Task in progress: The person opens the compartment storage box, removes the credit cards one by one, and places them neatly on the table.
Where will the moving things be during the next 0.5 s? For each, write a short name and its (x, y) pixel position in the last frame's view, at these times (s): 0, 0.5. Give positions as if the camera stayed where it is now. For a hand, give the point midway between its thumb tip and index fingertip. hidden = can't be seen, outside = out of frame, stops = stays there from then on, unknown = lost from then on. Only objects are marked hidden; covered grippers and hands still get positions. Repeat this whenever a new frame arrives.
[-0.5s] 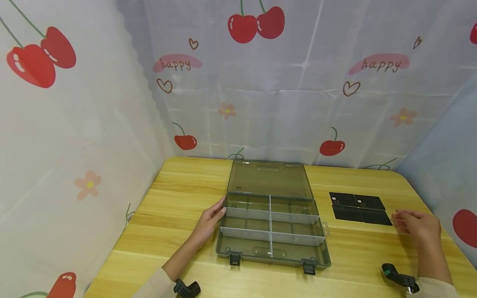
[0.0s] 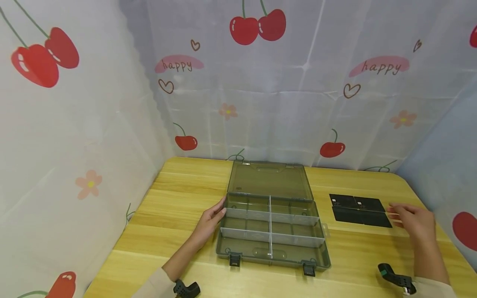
right hand: (390, 203) (379, 198)

